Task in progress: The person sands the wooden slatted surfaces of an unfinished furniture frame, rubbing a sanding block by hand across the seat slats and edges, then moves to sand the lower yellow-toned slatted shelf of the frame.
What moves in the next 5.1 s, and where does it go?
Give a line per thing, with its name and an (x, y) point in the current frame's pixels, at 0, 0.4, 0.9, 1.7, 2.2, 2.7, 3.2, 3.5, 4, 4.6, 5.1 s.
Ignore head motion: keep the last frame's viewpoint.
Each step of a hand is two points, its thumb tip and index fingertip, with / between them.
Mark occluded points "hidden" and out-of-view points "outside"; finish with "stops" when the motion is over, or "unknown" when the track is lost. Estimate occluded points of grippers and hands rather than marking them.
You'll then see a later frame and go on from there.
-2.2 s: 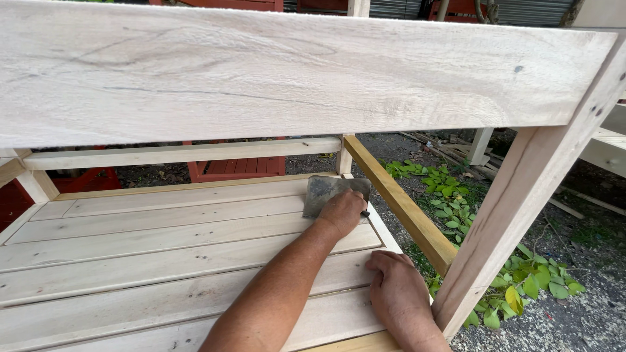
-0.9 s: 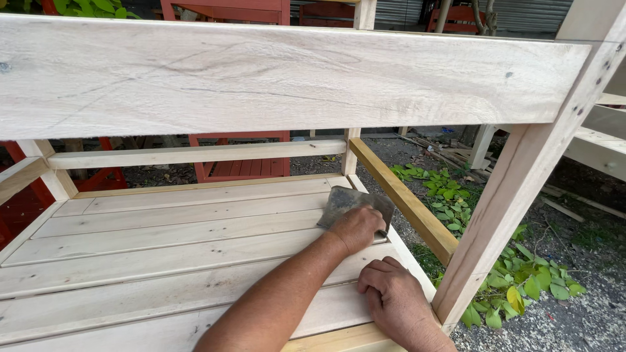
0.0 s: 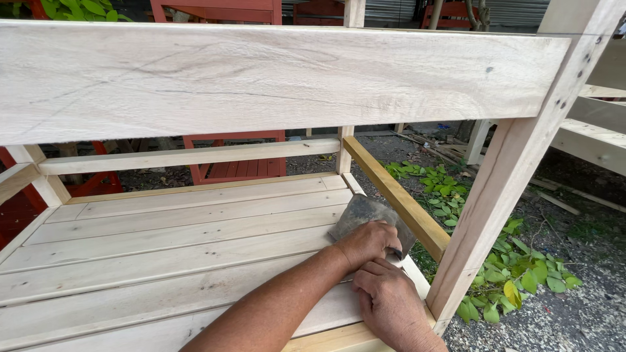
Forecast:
gray folded sandpaper: (368, 219) (376, 227) (364, 247) (252, 233) (259, 223) (306, 218) (288, 223) (327, 217) (332, 214) (328, 215) (264, 222)
left hand: (390, 251)/(395, 250) (404, 264)/(399, 260) (383, 303)/(383, 301) (272, 246)/(275, 234) (280, 239)/(281, 235) (319, 243)/(341, 244) (309, 249)/(323, 250) (354, 242)/(362, 243) (365, 233)/(369, 233) (362, 231)/(364, 234) (287, 248)/(299, 250)
right hand: (364, 291)/(361, 291) (379, 274)/(371, 258) (388, 258)/(383, 245) (363, 263)/(354, 243) (355, 254)/(350, 242) (357, 250)/(353, 241) (363, 244)/(360, 234) (372, 242)/(369, 230) (372, 228)/(374, 219) (367, 224)/(368, 217) (370, 223)/(371, 220)

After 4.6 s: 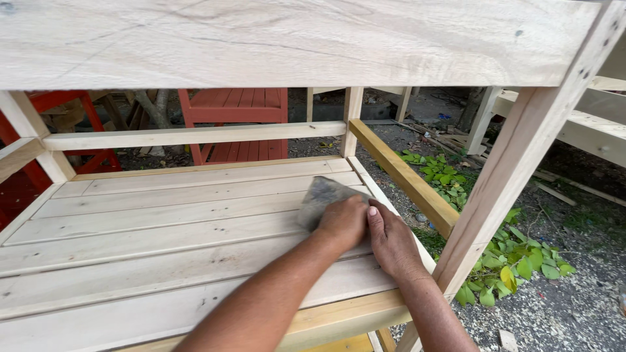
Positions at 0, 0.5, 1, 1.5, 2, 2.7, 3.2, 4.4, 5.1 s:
gray folded sandpaper: (333, 198) (269, 205) (243, 205) (216, 205) (84, 219) (79, 218) (202, 227) (167, 227) (139, 222)
left hand: (366, 215)/(367, 218) (292, 230)/(304, 232) (265, 229)/(275, 234) (239, 230)/(248, 231) (118, 241)/(136, 242) (120, 224)/(127, 236) (217, 245)/(210, 217) (199, 231)/(192, 213) (169, 222)/(162, 217)
right hand: (372, 207)/(372, 201) (375, 206)/(375, 204) (332, 203)/(342, 201) (275, 207)/(286, 203) (284, 206)/(290, 202) (285, 206)/(291, 202) (288, 199)/(293, 205) (292, 193)/(291, 206) (287, 196)/(287, 208)

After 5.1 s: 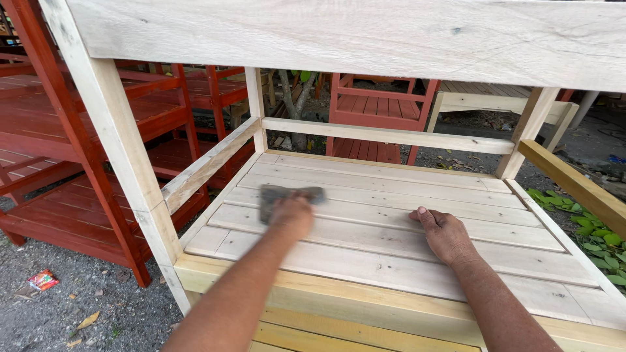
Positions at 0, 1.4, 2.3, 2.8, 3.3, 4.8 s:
gray folded sandpaper: (288, 199) (309, 226) (296, 218) (296, 215) (313, 216) (225, 204)
left hand: (309, 205)/(302, 199) (327, 241)/(331, 222) (323, 235)/(328, 228) (319, 234)/(331, 234) (337, 241)/(347, 241) (244, 223)/(256, 219)
right hand: (421, 207)/(414, 218) (415, 225)/(411, 220) (411, 228)/(407, 224) (413, 227)/(407, 224) stops

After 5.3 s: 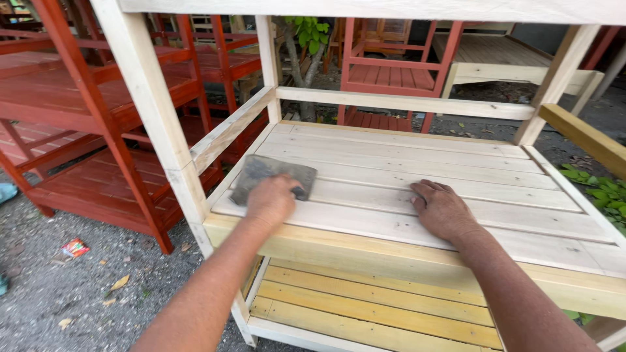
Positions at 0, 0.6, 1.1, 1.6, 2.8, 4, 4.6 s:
gray folded sandpaper: (272, 177) (265, 175) (320, 186) (412, 200) (527, 217) (298, 173) (339, 177)
left hand: (290, 197)/(302, 192) (281, 194)/(293, 188) (340, 205)/(354, 200) (439, 221)/(441, 222) (594, 247)/(587, 247) (312, 179)/(322, 176) (373, 184)/(373, 190)
right hand: (413, 197)/(413, 186) (353, 209)/(356, 187) (468, 189)/(478, 174) (546, 174)/(512, 174) outside/(593, 187) (422, 205)/(430, 207) (441, 190)/(444, 209)

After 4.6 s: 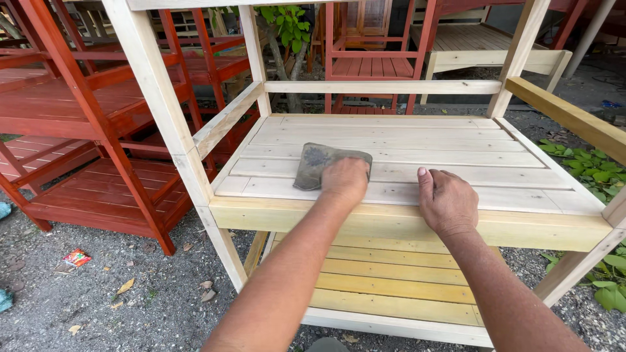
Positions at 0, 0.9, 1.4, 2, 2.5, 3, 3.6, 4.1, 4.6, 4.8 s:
gray folded sandpaper: (329, 165) (335, 189) (363, 192) (340, 189) (297, 189) (255, 188) (359, 194) (460, 199) (446, 199) (478, 197)
left hand: (361, 169)/(362, 176) (357, 202)/(357, 195) (388, 206)/(396, 200) (359, 201)/(357, 200) (325, 199)/(324, 191) (276, 191)/(274, 182) (379, 197)/(380, 199) (488, 212)/(490, 212) (473, 211)/(474, 213) (505, 213)/(510, 214)
right hand: (423, 167)/(428, 185) (419, 166)/(409, 179) (414, 163)/(404, 179) (407, 167)/(400, 185) (404, 171)/(405, 186) (422, 162)/(410, 176) (495, 156)/(461, 167) (574, 161)/(522, 166) (580, 159)/(515, 157) (572, 162)/(514, 161)

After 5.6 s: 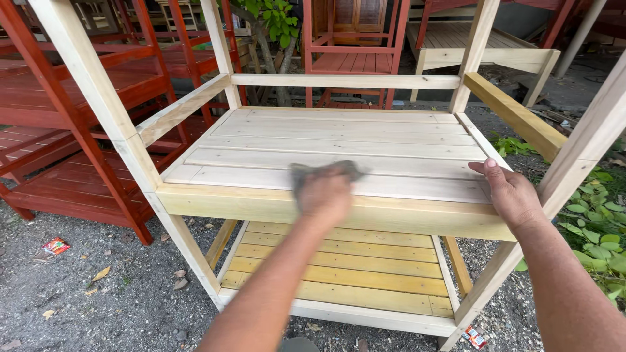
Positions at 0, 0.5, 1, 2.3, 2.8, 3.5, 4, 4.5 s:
gray folded sandpaper: (323, 180) (337, 188) (261, 176) (231, 188) (182, 181) (182, 199) (194, 235) (211, 248)
left hand: (350, 185)/(343, 180) (369, 192)/(365, 177) (289, 178)/(280, 171) (268, 187)/(258, 175) (208, 191)/(200, 166) (203, 199)/(180, 193) (200, 227)/(184, 235) (221, 241)/(203, 240)
right hand: (491, 156)/(471, 164) (394, 146)/(379, 149) (366, 149)/(358, 154) (326, 153)/(330, 157) (268, 151)/(272, 157) (234, 155)/(240, 166) (212, 160)/(223, 176) (212, 161)/(223, 178)

